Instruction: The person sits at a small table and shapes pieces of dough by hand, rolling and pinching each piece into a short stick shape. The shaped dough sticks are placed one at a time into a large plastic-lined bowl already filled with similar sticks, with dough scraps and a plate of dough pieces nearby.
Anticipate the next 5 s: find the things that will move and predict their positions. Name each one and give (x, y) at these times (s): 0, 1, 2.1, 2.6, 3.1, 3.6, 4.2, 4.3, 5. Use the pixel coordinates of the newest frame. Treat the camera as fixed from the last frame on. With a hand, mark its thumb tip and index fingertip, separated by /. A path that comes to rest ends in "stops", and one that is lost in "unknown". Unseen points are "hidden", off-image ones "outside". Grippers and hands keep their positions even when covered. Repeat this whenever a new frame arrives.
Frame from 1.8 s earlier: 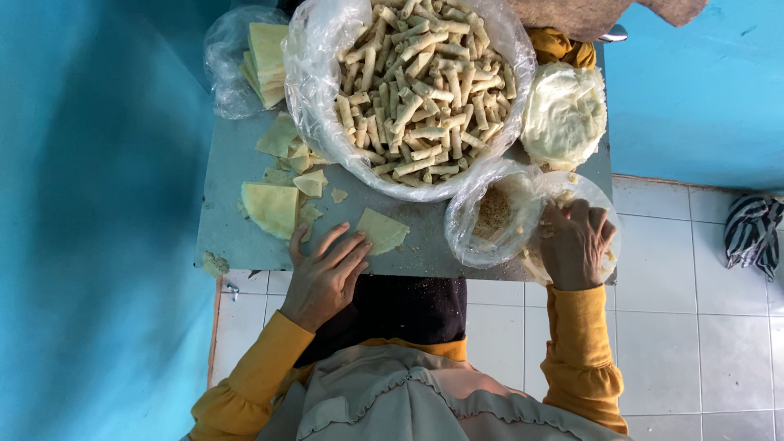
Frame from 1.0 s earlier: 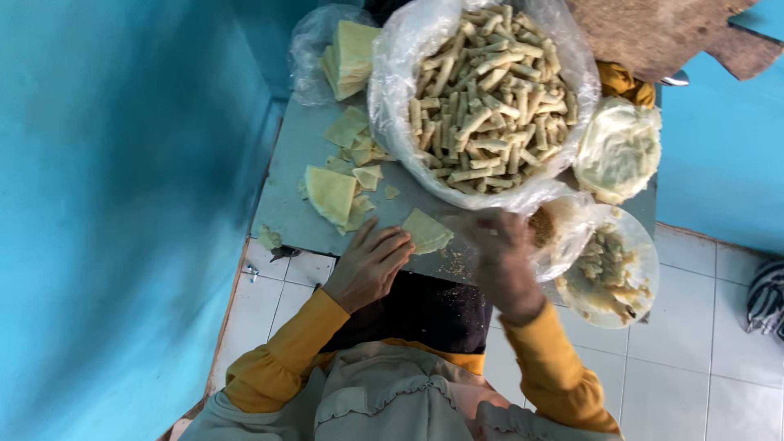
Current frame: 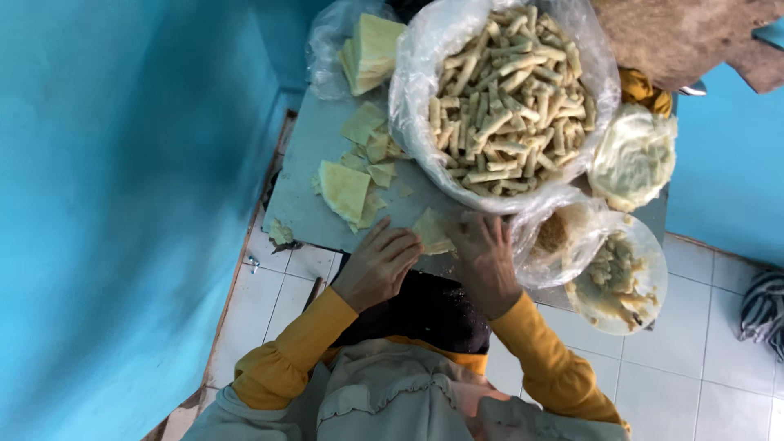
thin triangular dough wrapper: (432, 232) (436, 234) (437, 231) (432, 227) (432, 221) (432, 225) (437, 222) (433, 220) (424, 207)
left hand: (413, 262)/(419, 249) (408, 242)/(409, 236) (416, 258)/(428, 241) (418, 257)/(425, 242) (425, 250)/(428, 231) (429, 230)/(424, 219) (418, 237)/(422, 223) (418, 241)/(420, 226) (358, 189)/(359, 164)
right hand: (456, 258)/(437, 229) (561, 211)/(568, 206) (463, 241)/(457, 218) (441, 254)/(437, 227) (443, 236)/(441, 209) (451, 227)/(442, 198) (453, 229)/(443, 201) (451, 233)/(439, 207) (436, 221)/(432, 188)

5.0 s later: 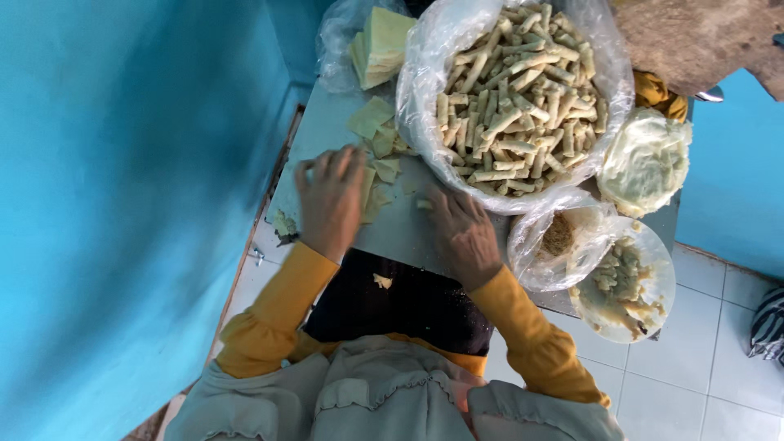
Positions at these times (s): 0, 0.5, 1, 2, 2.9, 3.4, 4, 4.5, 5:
left hand: (361, 183)/(363, 158) (359, 175)/(357, 173) (348, 179)/(351, 162) (430, 241)/(429, 227) (453, 273)/(454, 247) (441, 274)/(443, 255) (432, 274)/(436, 252) (434, 271)/(438, 253) (419, 237)/(415, 234)
right hand: (438, 218)/(436, 185) (462, 181)/(448, 152) (392, 182)/(385, 143) (471, 225)/(482, 194) (616, 289)/(606, 269) (533, 267)/(504, 227) (454, 265)/(440, 233) (557, 239)/(561, 217) (550, 234)/(559, 216)

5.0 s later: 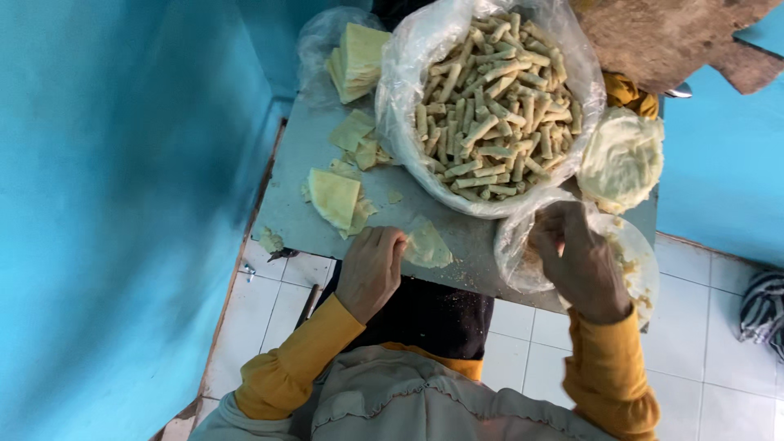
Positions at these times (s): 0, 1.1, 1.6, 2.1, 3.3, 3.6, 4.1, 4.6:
thin triangular dough wrapper: (425, 245) (427, 246) (431, 237) (430, 235) (422, 227) (426, 228) hidden hidden
small stack of triangular dough wrappers: (334, 197) (334, 197) (334, 197) (334, 197) (334, 197) (334, 197) (345, 201) (346, 183)
left hand: (405, 246)/(401, 243) (398, 261)/(412, 243) (408, 256)/(416, 246) (410, 251)/(414, 240) (409, 260)/(410, 234) (424, 236)/(417, 200) (341, 208)/(338, 172) (346, 199)/(336, 163)
right hand: (532, 235)/(539, 217) (452, 260)/(448, 229) (426, 261)/(427, 231) (434, 253)/(433, 226) (439, 259)/(432, 227) (440, 247)/(433, 210) (486, 186)/(479, 172) (417, 245)/(419, 203)

